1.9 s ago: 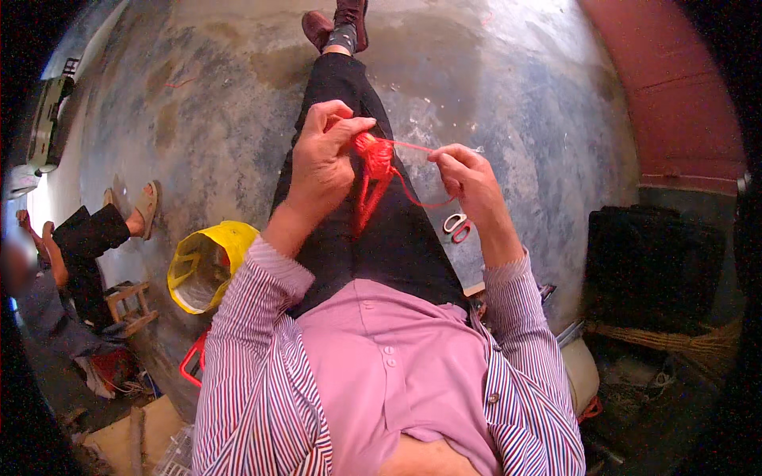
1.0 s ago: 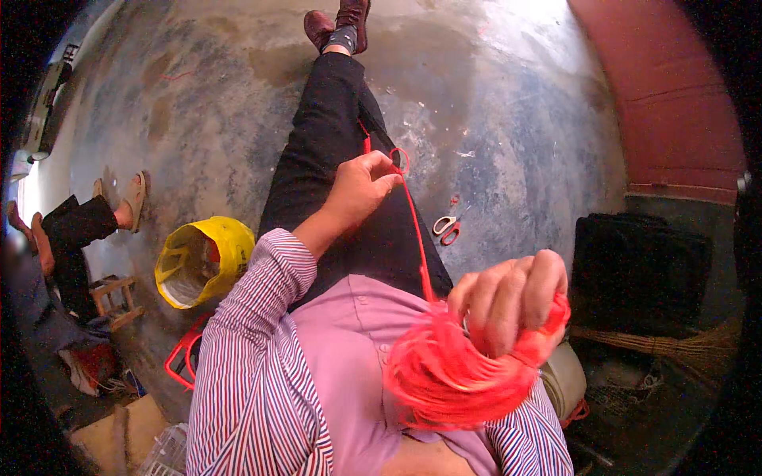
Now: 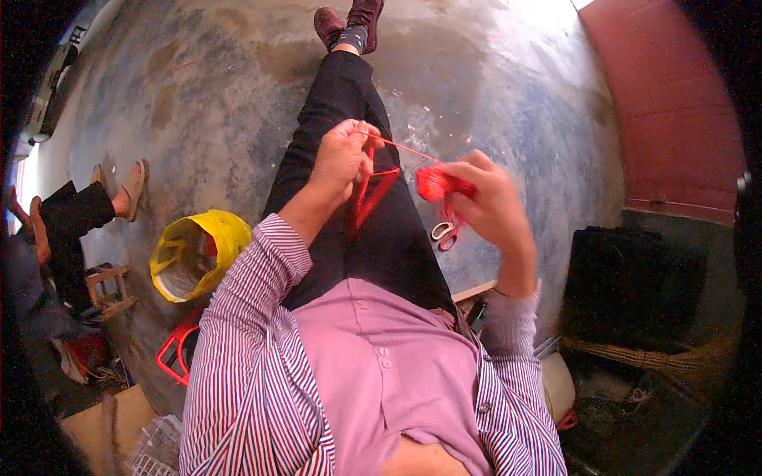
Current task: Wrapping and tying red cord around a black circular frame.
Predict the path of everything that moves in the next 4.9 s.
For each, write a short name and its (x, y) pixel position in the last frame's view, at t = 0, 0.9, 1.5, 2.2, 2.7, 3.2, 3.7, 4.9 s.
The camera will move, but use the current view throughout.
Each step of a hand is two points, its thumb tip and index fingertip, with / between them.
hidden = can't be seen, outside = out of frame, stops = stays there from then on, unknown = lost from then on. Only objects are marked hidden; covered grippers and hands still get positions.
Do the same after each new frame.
bundle of red cord: (443, 183) (587, 215) (430, 263) (364, 145) (375, 164) (530, 190) (489, 326) (477, 152)
black frame partly wrapped in red cord: (371, 178) (380, 171) (378, 174) (378, 174) (376, 174) (383, 163) (388, 146) (380, 142)
left hand: (368, 127)/(379, 133) (387, 131)/(393, 159) (445, 250)/(443, 224) (361, 151)/(380, 128) (379, 164)/(382, 146) (404, 196)/(402, 190) (398, 188)/(396, 177) (381, 143)/(378, 159)
right hand: (452, 203)/(449, 178) (604, 208)/(596, 194) (430, 238)/(407, 223) (485, 147)/(454, 144) (396, 173)/(400, 152) (563, 190)/(542, 152) (506, 309)/(490, 294) (509, 147)/(499, 137)

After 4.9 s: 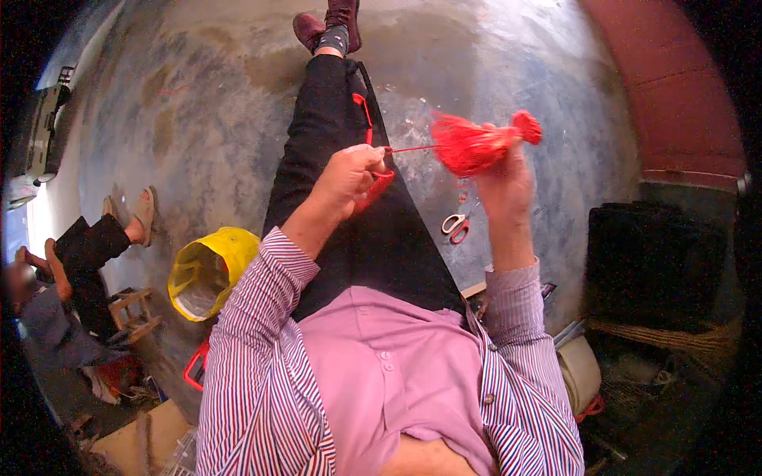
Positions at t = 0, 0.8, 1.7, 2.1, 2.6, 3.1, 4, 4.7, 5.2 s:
bundle of red cord: (480, 143) (451, 237) (420, 156) (570, 234) (453, 205) (476, 251) (546, 147) (508, 247) (358, 154)
left hand: (377, 146)/(377, 162) (450, 240)/(448, 209) (378, 158)/(377, 142) (394, 193)/(391, 187) (394, 198)/(392, 190) (399, 168)/(388, 153) (389, 133)/(381, 149) (394, 178)/(381, 181) (352, 148)/(366, 123)
right hand: (513, 134)/(502, 124) (472, 217)/(445, 214) (442, 159)/(445, 148) (590, 207)/(580, 195) (438, 192)/(440, 176) (484, 261)/(458, 228) (568, 147)/(549, 135) (525, 234)/(505, 228) (422, 172)/(422, 157)

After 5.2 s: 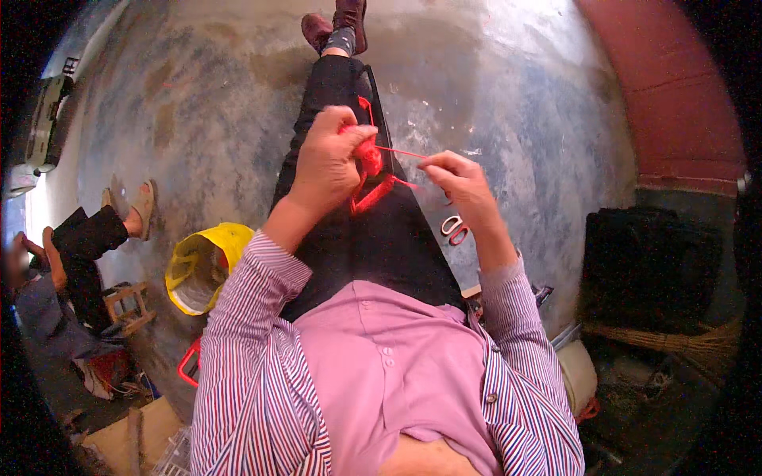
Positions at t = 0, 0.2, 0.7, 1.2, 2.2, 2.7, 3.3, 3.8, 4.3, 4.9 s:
bundle of red cord: (366, 152) (377, 164) (522, 277) (604, 427) (522, 135) (519, 243) (368, 162) (433, 140) (496, 324) (407, 185)
left hand: (359, 147)/(375, 123) (369, 166)/(378, 147) (397, 192)/(389, 193) (404, 171)/(390, 155) (377, 145)/(378, 163) (384, 149)/(380, 165) (351, 157)/(369, 134) (391, 185)/(385, 183) (393, 200)/(384, 195) (362, 154)/(371, 160)
right hand: (426, 173)/(425, 158) (390, 179)/(391, 158) (584, 239)/(557, 242) (656, 396)/(639, 386) (559, 134)/(543, 113) (536, 223)/(526, 215) (420, 169)/(416, 151) (446, 147)/(447, 137) (560, 264)/(502, 260) (423, 188)/(415, 174)

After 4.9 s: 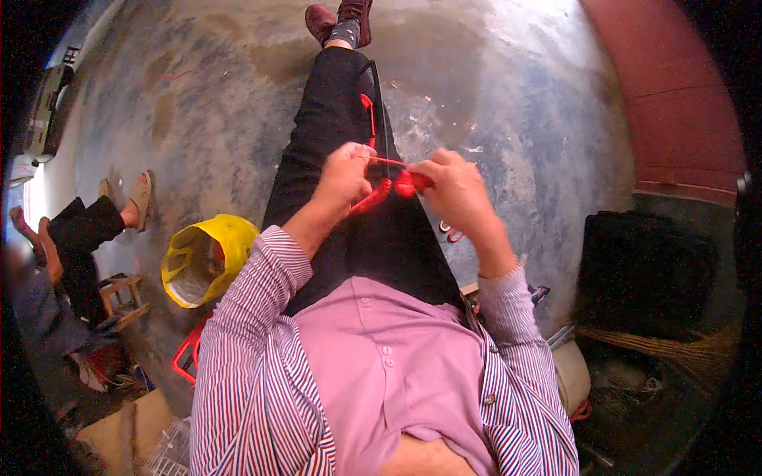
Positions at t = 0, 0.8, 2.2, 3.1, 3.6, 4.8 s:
bundle of red cord: (412, 182) (383, 188) (531, 238) (363, 158) (402, 162) (505, 234)
left hand: (366, 150)/(376, 156) (371, 155)/(364, 160) (371, 138)/(381, 162) (359, 144)/(365, 127) (366, 161)/(365, 135) (391, 193)/(383, 154)
right hand: (427, 185)/(420, 171) (388, 183)/(391, 172) (559, 199)/(534, 208) (451, 164)/(433, 164) (426, 169)/(429, 157) (498, 234)/(493, 206)

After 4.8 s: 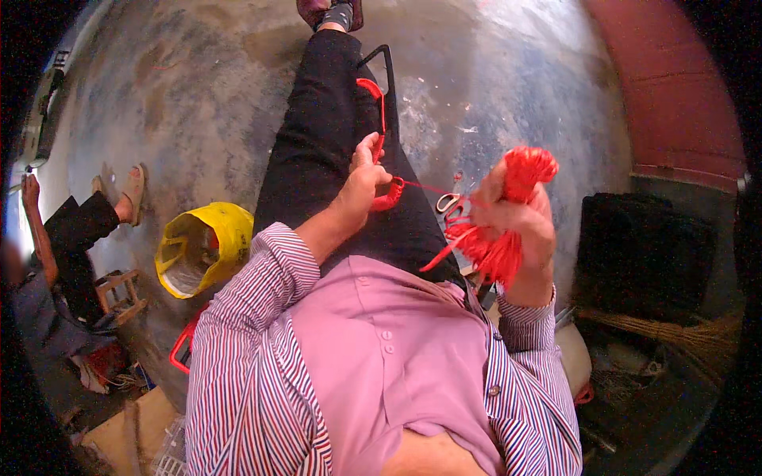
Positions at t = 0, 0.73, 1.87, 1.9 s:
bundle of red cord: (505, 220) (398, 183) (629, 266) (618, 255)
left hand: (386, 176)/(377, 136) (371, 160)/(373, 158) (379, 164)/(382, 169) (379, 163)/(381, 169)
right hand: (497, 221)/(493, 191) (413, 190)/(408, 171) (653, 266)/(642, 250) (642, 250)/(630, 237)

